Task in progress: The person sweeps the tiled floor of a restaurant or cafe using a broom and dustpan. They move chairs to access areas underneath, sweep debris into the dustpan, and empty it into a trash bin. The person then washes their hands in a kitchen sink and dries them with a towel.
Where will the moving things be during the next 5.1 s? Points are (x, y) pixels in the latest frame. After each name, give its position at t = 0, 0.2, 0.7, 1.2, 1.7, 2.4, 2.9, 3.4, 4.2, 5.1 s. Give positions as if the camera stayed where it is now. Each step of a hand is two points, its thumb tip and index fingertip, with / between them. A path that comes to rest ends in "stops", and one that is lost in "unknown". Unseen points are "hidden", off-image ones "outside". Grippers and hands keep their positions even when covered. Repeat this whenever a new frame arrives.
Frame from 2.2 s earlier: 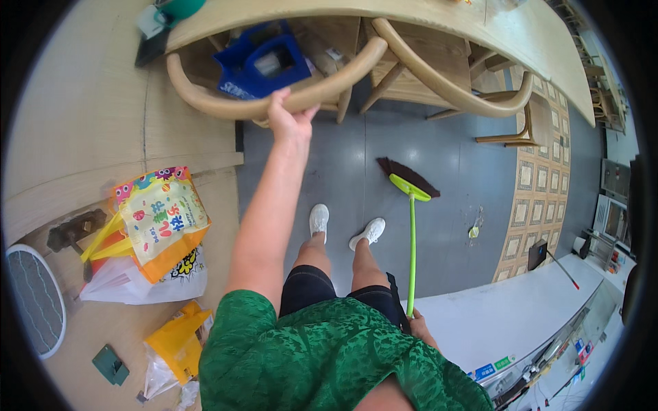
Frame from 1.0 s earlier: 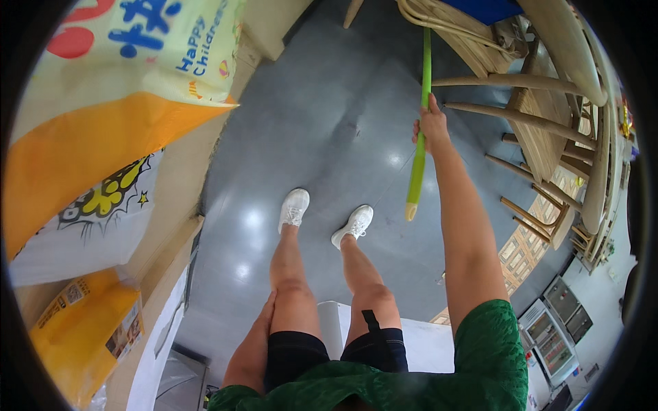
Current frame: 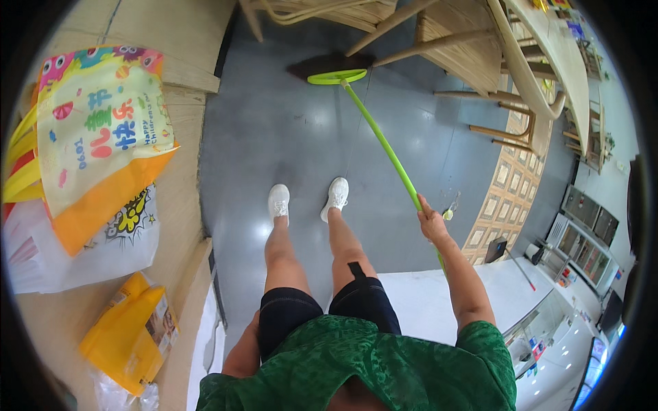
green broom with dark bristles: (378, 134) (387, 162) (444, 205) (454, 214) (424, 270) (434, 247) (437, 261) (436, 292) (477, 319) (504, 276)
left hand: (268, 300)/(273, 301) (262, 299)/(267, 299) (251, 285)/(252, 283) (262, 262)/(259, 257) (349, 185)/(342, 183) (406, 128)/(398, 125) (439, 125)/(433, 122) (473, 173)/(470, 168) (485, 327)/(483, 327) (533, 275)/(532, 275)
right hand: (423, 218)/(424, 200) (435, 249)/(436, 232) (460, 286)/(463, 275) (457, 270)/(457, 261) (382, 329)/(389, 323) (396, 293)/(398, 288) (398, 295)/(400, 293) (419, 307)/(413, 305) (472, 309)/(472, 308) (498, 255)/(487, 252)

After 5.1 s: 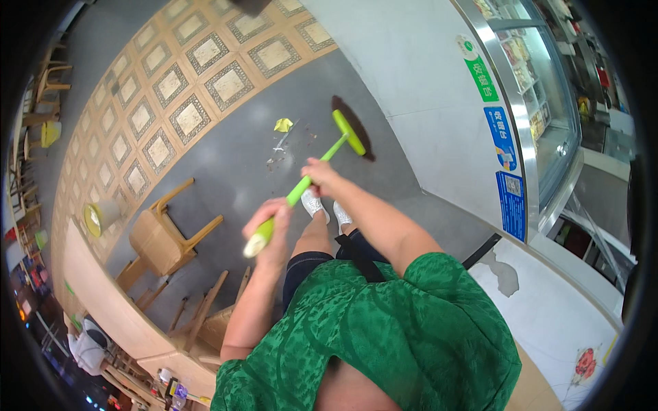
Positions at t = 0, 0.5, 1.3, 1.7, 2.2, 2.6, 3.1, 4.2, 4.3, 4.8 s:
green broom with dark bristles: (325, 159) (311, 121) (278, 44) outside outside outside outside (256, 172) (251, 180) (300, 147)
dark dustpan with long red-tipped handle: (252, 5) (252, 5) (252, 5) (252, 5) outside (248, 5) (210, 43) (303, 265) (306, 267) (301, 241)
left hand: (286, 209)/(289, 213) (300, 209)/(291, 193) (287, 123)/(274, 99) outside outside outside (168, 77)/(172, 82) (353, 320)/(359, 318) (355, 320)/(362, 318) (356, 310)/(362, 308)
right hand: (304, 175)/(311, 160) (302, 147)/(307, 129) (273, 78)/(283, 64) outside outside outside outside (314, 165)/(294, 156) (302, 169)/(285, 163) (359, 102)/(340, 108)

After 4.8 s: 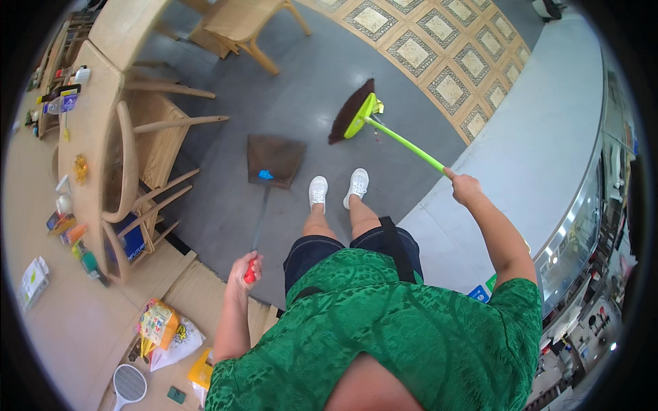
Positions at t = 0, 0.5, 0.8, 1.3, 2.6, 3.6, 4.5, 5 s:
green broom with dark bristles: (401, 141) (416, 123) (417, 163) (440, 165) (378, 150) (331, 180) (328, 200) (357, 138)
dark dustpan with long red-tipped handle: (275, 161) (323, 135) (332, 137) (316, 135) (320, 139) (321, 140) (309, 139) (301, 137)
left hand: (254, 252)/(259, 257) (271, 199)/(269, 203) (287, 170)/(285, 174) (307, 137)/(303, 138) (330, 119)/(330, 122) (322, 122)/(323, 125) (302, 152)/(299, 151) (273, 152)/(267, 155)
right hand: (457, 186)/(445, 170) (435, 174)/(435, 164) (434, 221)/(436, 207) (432, 225)/(437, 217) (371, 204)/(377, 196) (338, 246)/(344, 220) (334, 268)/(339, 243) (361, 199)/(370, 177)

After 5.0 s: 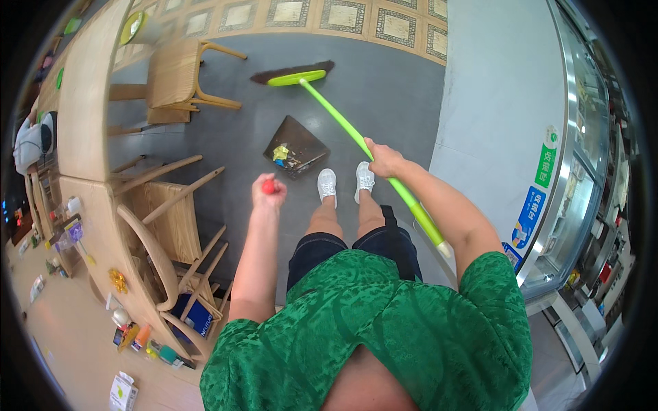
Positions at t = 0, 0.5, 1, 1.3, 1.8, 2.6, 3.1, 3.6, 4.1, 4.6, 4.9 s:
green broom with dark bristles: (336, 115) (321, 160) (314, 172) (286, 140) (328, 170) (337, 218) (342, 213) (308, 252) (356, 152) (420, 34) (370, 23)
dark dustpan with long red-tipped handle: (295, 147) (286, 154) (284, 153) (277, 160) (267, 218) (288, 214) (284, 222) (273, 235) (280, 187) (286, 61) (290, 27)
left hand: (271, 172)/(268, 178) (273, 148)/(274, 149) (266, 158)/(267, 161) (255, 213)/(254, 218) (263, 274)/(260, 278) (282, 227)/(280, 226) (265, 257)/(262, 259) (262, 260)/(258, 261) (246, 235)/(242, 238) (242, 110)/(236, 117) (265, 44)/(262, 45)
right hand: (374, 166)/(370, 142) (387, 230)/(376, 198) (369, 226)/(360, 198) (346, 183)/(331, 157) (386, 200)/(373, 185) (373, 268)/(368, 242) (385, 268)/(379, 239) (353, 292)/(344, 265) (410, 242)/(407, 206) (448, 87)/(447, 69) (401, 59)/(398, 45)

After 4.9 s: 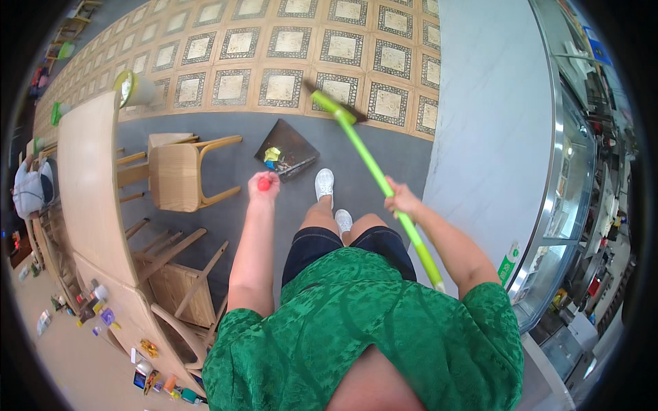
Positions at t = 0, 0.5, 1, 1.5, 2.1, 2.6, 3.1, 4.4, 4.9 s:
green broom with dark bristles: (363, 154) (335, 63) outside outside outside outside outside (125, 23) (123, 29)
dark dustpan with long red-tipped handle: (286, 151) (273, 119) (205, 45) (110, 31) (87, 67) (91, 76) (91, 93) (94, 92) (132, 71)
left hand: (264, 172)/(261, 174) (246, 159)/(243, 164) (187, 110)/(189, 118) (95, 77)/(96, 80) (121, 48)/(113, 68) (137, 42)/(138, 45) (159, 43)/(162, 42) (164, 17)/(165, 17) (166, 31)/(166, 27)
right hand: (387, 204)/(387, 177) (424, 138)/(406, 107) (384, 3)/outside outside outside outside outside outside/(139, 7) outside/(134, 9)

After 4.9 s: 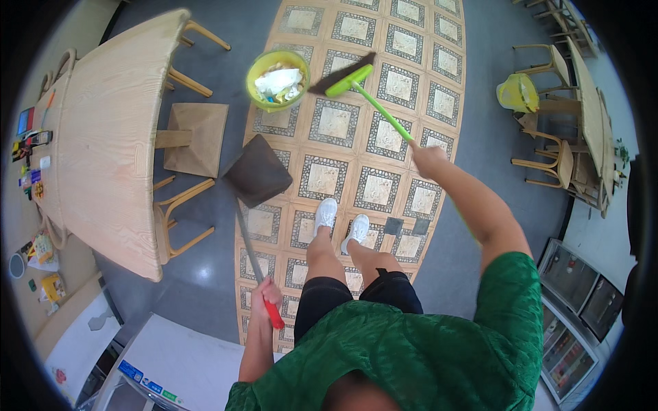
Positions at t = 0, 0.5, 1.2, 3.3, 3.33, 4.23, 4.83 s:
green broom with dark bristles: (383, 112) (422, 150) (369, 211) (395, 192) (393, 189) (359, 202) (208, 341)
dark dustpan with long red-tipped handle: (257, 172) (294, 174) (292, 180) (233, 95) (231, 105) (303, 365) (305, 364)
left hand: (266, 278)/(268, 284) (290, 207)/(287, 215) (261, 225)/(260, 231) (276, 293)/(271, 293) (277, 301)/(272, 300) (337, 378)/(339, 383) (345, 384)/(347, 388)
right hand: (424, 163)/(414, 141) (435, 205)/(438, 182) (424, 299)/(417, 263) (438, 275)/(435, 244) (440, 270)/(435, 240) (373, 225)/(372, 211) (209, 338)/(212, 338)

